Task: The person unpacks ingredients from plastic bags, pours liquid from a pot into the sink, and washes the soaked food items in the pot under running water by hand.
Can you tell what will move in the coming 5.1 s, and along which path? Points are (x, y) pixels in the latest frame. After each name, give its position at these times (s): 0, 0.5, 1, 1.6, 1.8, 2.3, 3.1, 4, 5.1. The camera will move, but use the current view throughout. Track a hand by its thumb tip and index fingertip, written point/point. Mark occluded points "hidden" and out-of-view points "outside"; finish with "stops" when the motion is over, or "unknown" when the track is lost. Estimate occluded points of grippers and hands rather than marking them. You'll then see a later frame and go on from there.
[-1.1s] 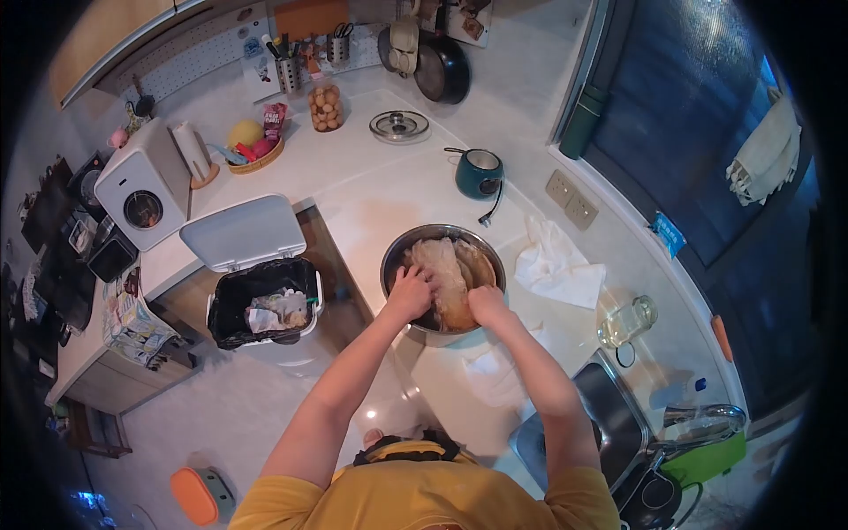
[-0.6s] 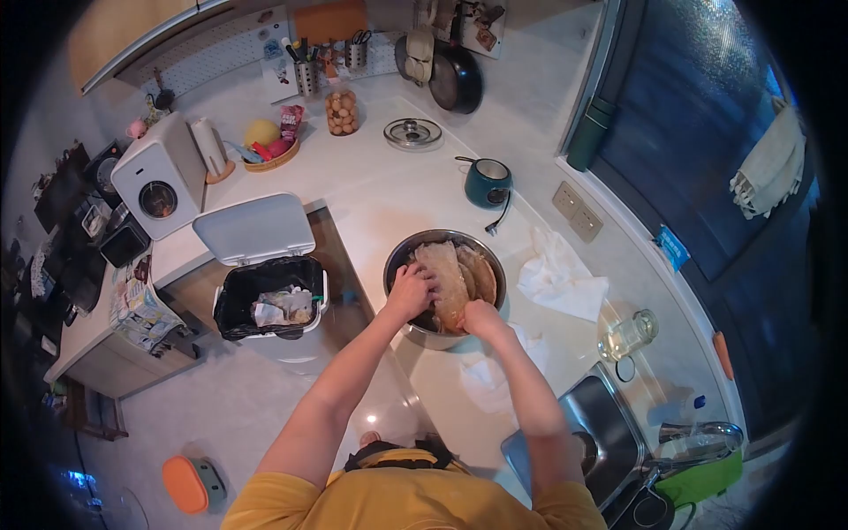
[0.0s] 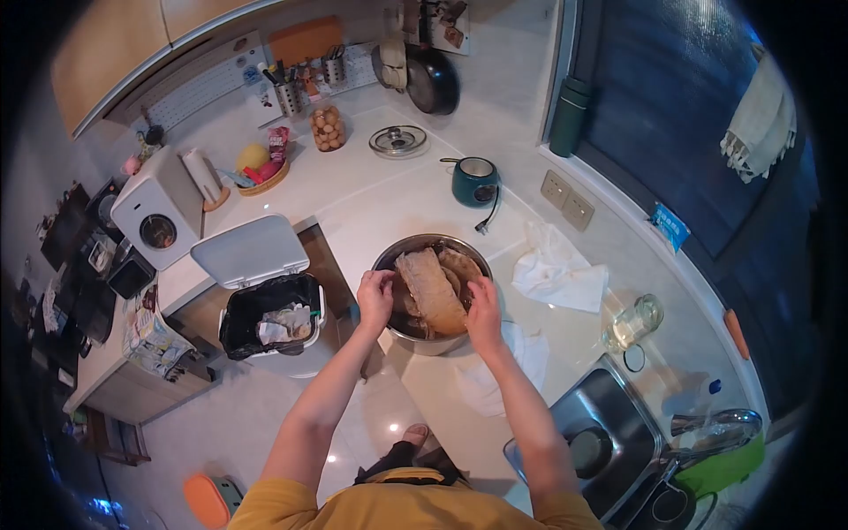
round stainless steel pot: (432, 290) (430, 288) (436, 294) (565, 413) (602, 454) stops
long pale slab of soaked food: (431, 290) (430, 288) (439, 290) (570, 410) (603, 452) (613, 457) (610, 456) (612, 444) (615, 451)
left hand: (388, 283)/(391, 276) (378, 270)/(369, 275) (378, 281)/(374, 277) (518, 380)/(513, 373) (567, 428)/(566, 421) (589, 436)/(587, 433) (589, 431)/(590, 428) stops
right hand: (476, 299)/(472, 285) (482, 280)/(477, 272) (492, 294)/(484, 289) (618, 432)/(621, 429) (639, 477)/(650, 467) (638, 485)/(646, 481) (674, 483)/(674, 486) (602, 457)/(609, 444) (614, 470)/(624, 451)

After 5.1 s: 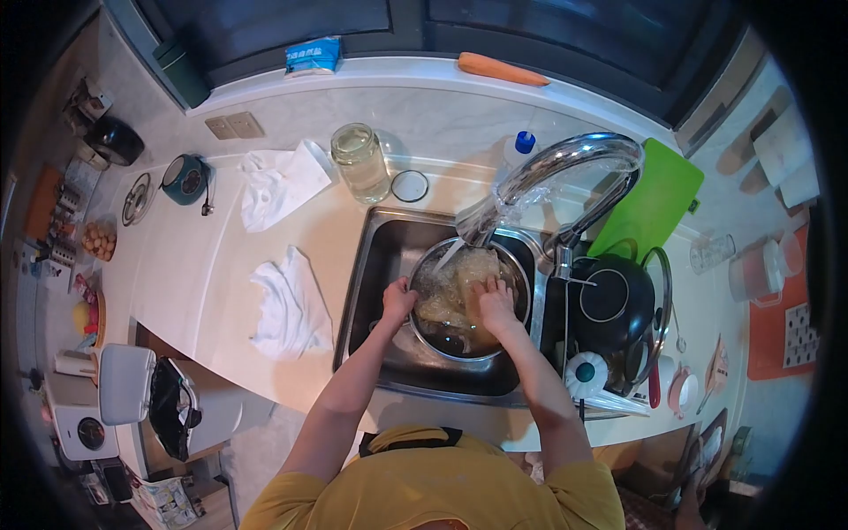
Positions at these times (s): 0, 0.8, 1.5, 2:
right hand: (485, 308)/(479, 282) (488, 302)/(474, 282) (492, 275)/(488, 257) (557, 283)/(585, 283)

